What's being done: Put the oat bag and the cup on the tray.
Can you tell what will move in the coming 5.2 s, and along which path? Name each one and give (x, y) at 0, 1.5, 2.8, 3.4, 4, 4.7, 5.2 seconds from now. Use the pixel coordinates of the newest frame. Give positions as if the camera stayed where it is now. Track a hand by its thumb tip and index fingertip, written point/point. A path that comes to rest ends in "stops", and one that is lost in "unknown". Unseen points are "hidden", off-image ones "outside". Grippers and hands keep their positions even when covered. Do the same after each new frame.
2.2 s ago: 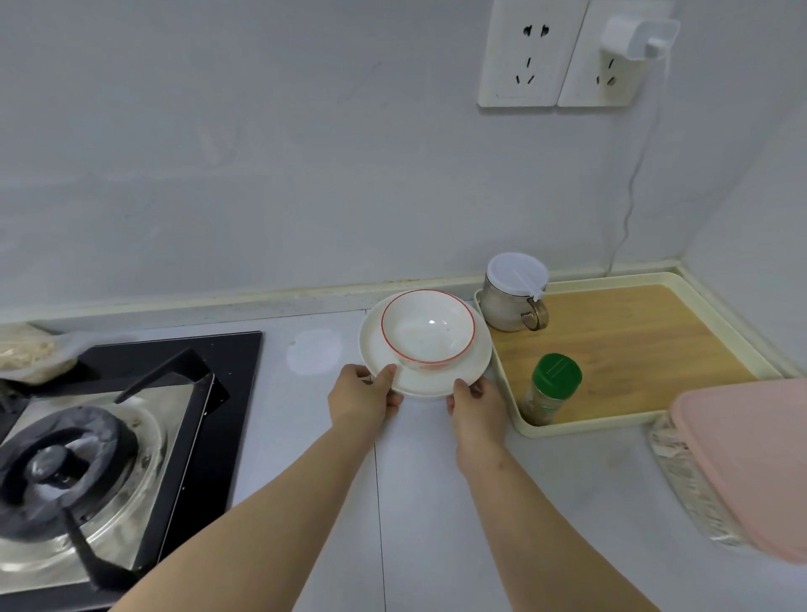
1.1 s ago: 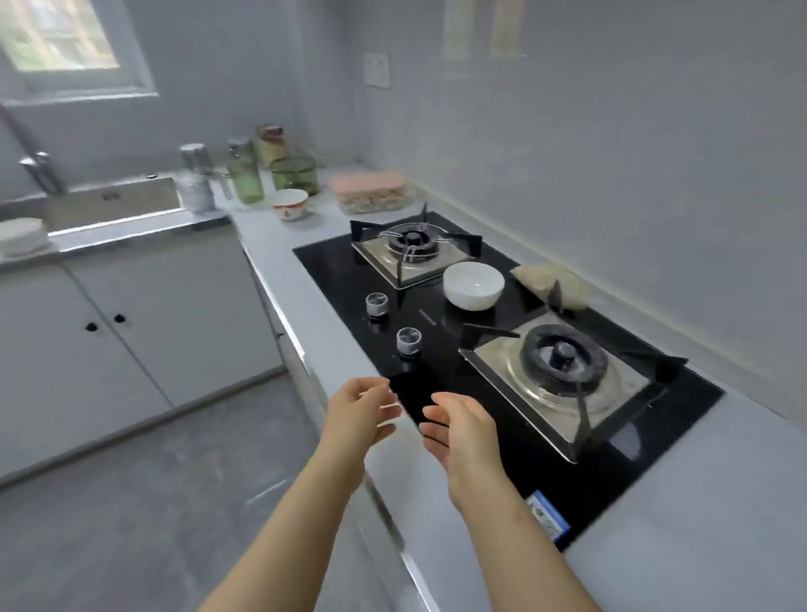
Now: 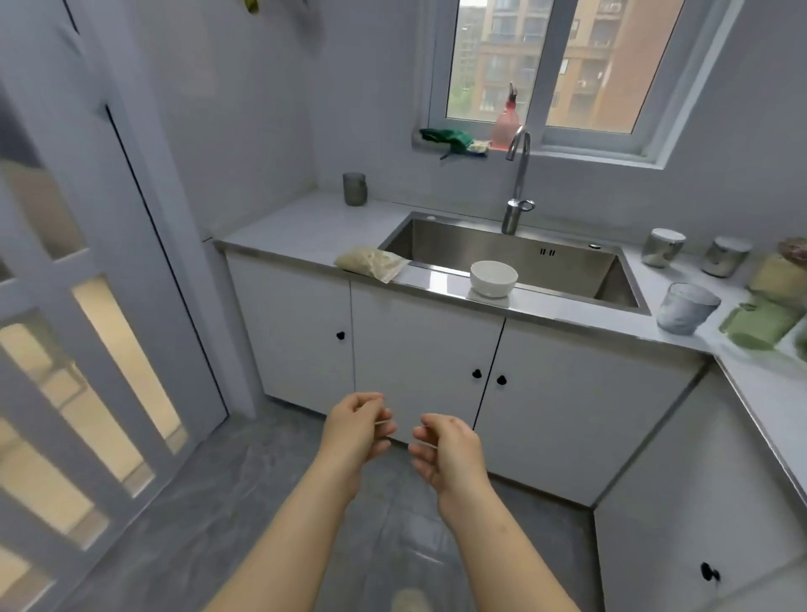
clear bag of oats: (371, 262) (360, 216) (357, 189) (358, 187) (358, 182) (418, 213) (462, 362)
gray transparent ribbed cup: (356, 189) (356, 189) (356, 189) (357, 187) (355, 184) (444, 218) (552, 383)
left hand: (378, 400)/(389, 397) (355, 223)/(346, 223) (366, 188)/(360, 188) (365, 184)/(367, 194) (357, 178)/(353, 184) (441, 221)/(425, 221) (559, 395)/(532, 396)
right hand: (424, 421)/(420, 420) (380, 228)/(381, 224) (366, 200)/(370, 203) (364, 207)/(369, 209) (375, 199)/(373, 200) (464, 234)/(463, 241) (575, 452)/(569, 456)

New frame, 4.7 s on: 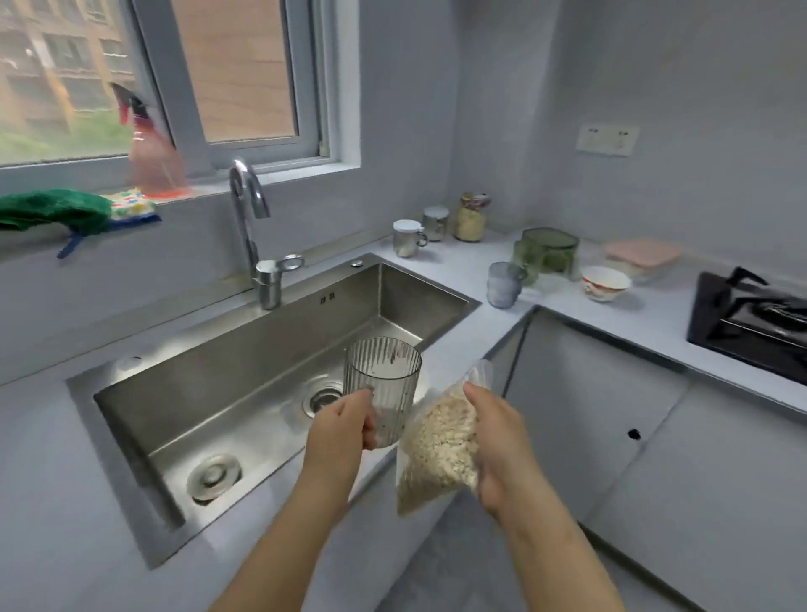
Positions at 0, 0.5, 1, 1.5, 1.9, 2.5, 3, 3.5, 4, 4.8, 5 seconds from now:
clear bag of oats: (440, 445) outside outside outside outside outside outside outside outside outside outside
gray transparent ribbed cup: (381, 389) outside outside outside outside outside outside outside outside outside outside
left hand: (368, 394)/(366, 424) outside outside outside outside outside outside outside outside outside outside
right hand: (456, 389)/(440, 396) outside outside outside outside outside outside outside outside outside outside

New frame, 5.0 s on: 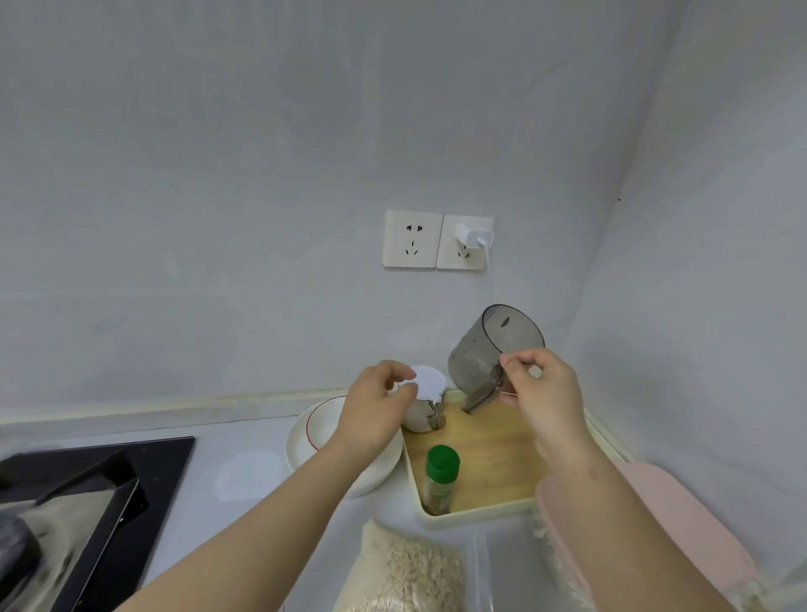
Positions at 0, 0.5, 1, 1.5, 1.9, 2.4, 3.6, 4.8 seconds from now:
clear bag of oats: (406, 575) (406, 575) (406, 575) (406, 575) (419, 587) (425, 484) (563, 394) (562, 403)
gray transparent ribbed cup: (493, 351) (481, 401) (467, 389) stops
left hand: (413, 383)/(419, 376) (438, 389)/(435, 369) (431, 388)/(431, 371) (386, 503)/(387, 480) (399, 541)/(388, 512) (385, 438)/(389, 431) (477, 388)/(477, 364) (477, 412)/(482, 374)
right hand: (504, 354)/(499, 359) (482, 393)/(481, 398) (470, 394)/(468, 374) (475, 497)/(466, 488) (455, 564)/(455, 575) (464, 434)/(464, 474) (586, 346)/(576, 361) (562, 366)/(568, 345)

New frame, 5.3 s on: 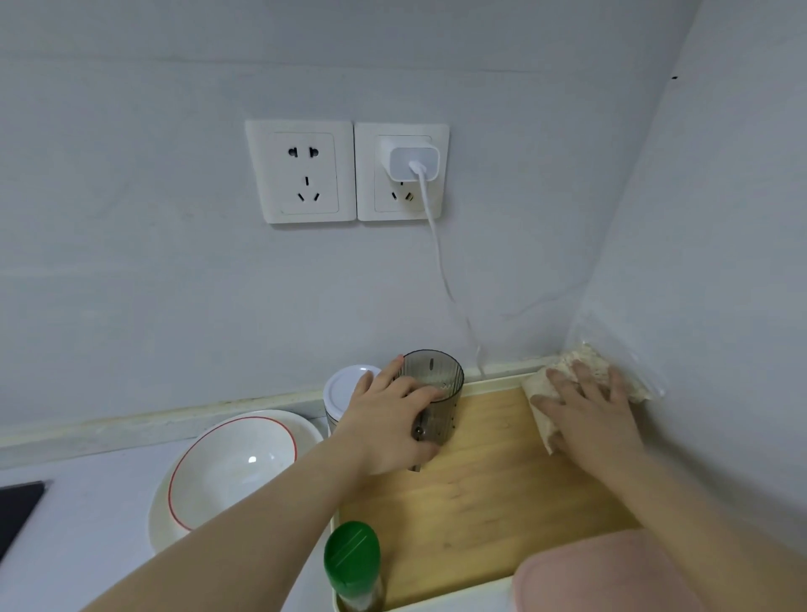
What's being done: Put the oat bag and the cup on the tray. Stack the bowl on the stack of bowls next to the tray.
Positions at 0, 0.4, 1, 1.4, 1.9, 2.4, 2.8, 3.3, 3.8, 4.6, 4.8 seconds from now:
clear bag of oats: (584, 391) (578, 385) (592, 375) (592, 375) hidden hidden hidden hidden hidden hidden hidden
left hand: (438, 439)/(447, 378) (436, 442)/(445, 380) (430, 373)/(424, 326) (13, 458)/(45, 411) unknown
right hand: (546, 423)/(527, 384) (569, 427)/(533, 411) (490, 368)/(489, 329) (135, 469)/(157, 415) unknown

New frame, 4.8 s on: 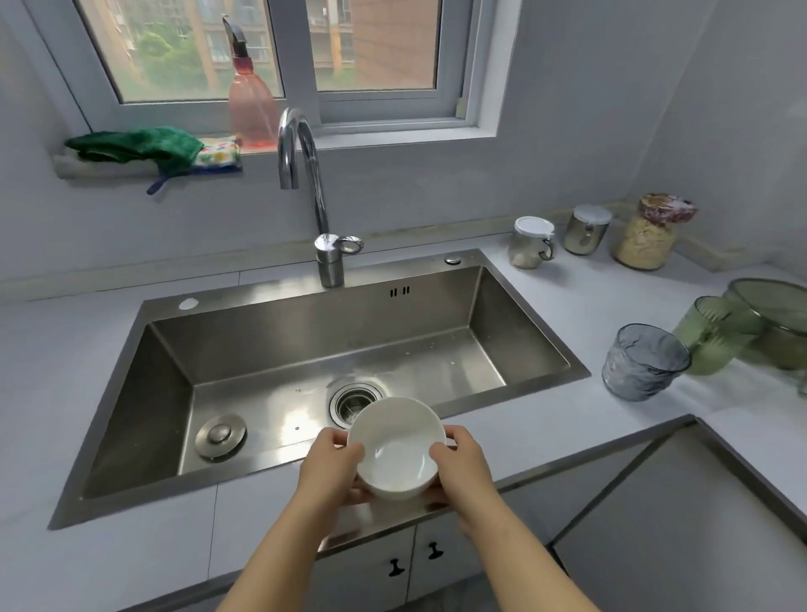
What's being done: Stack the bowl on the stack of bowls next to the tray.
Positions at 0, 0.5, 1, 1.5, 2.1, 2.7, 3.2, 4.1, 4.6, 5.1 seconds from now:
plain white bowl: (396, 445) (686, 492) outside outside outside outside outside outside outside outside
left hand: (355, 453)/(359, 444) (631, 471)/(631, 467) outside outside outside outside outside outside outside outside
right hand: (436, 452)/(426, 432) (736, 516)/(727, 498) outside outside outside outside outside outside outside outside

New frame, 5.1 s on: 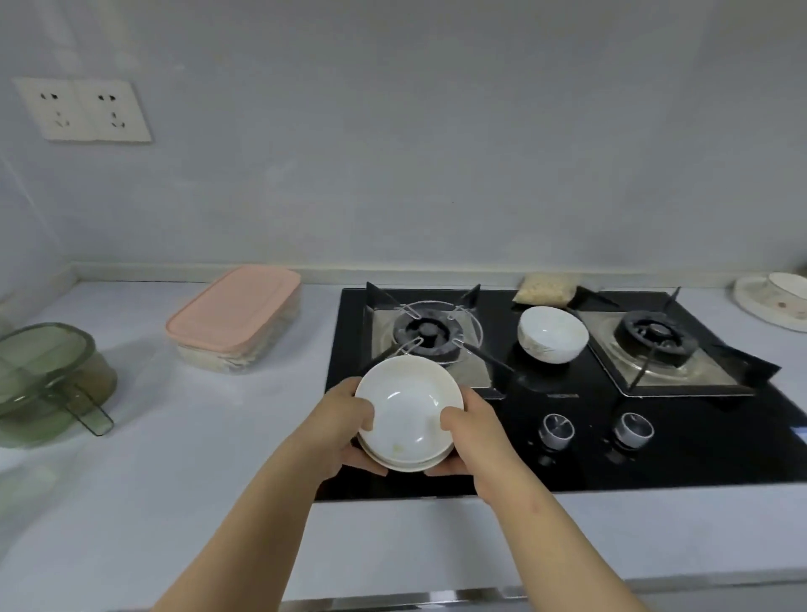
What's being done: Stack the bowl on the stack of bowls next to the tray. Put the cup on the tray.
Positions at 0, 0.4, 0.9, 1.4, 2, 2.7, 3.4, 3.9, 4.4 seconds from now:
plain white bowl: (409, 409) (649, 398) (781, 334) outside outside outside outside outside hidden
white bowl with red-orange pattern: (409, 464) (614, 453) (739, 386) outside outside outside outside outside hidden
left hand: (368, 425)/(386, 389) (587, 415)/(593, 382) (729, 346)/(732, 321) outside outside (800, 262)/(773, 276) outside/(806, 269) (801, 227)/(776, 224) (668, 293)/(633, 287)
right hand: (442, 418)/(429, 384) (658, 415)/(649, 385) (789, 359)/(788, 346) outside outside outside outside outside (701, 284)/(666, 271)

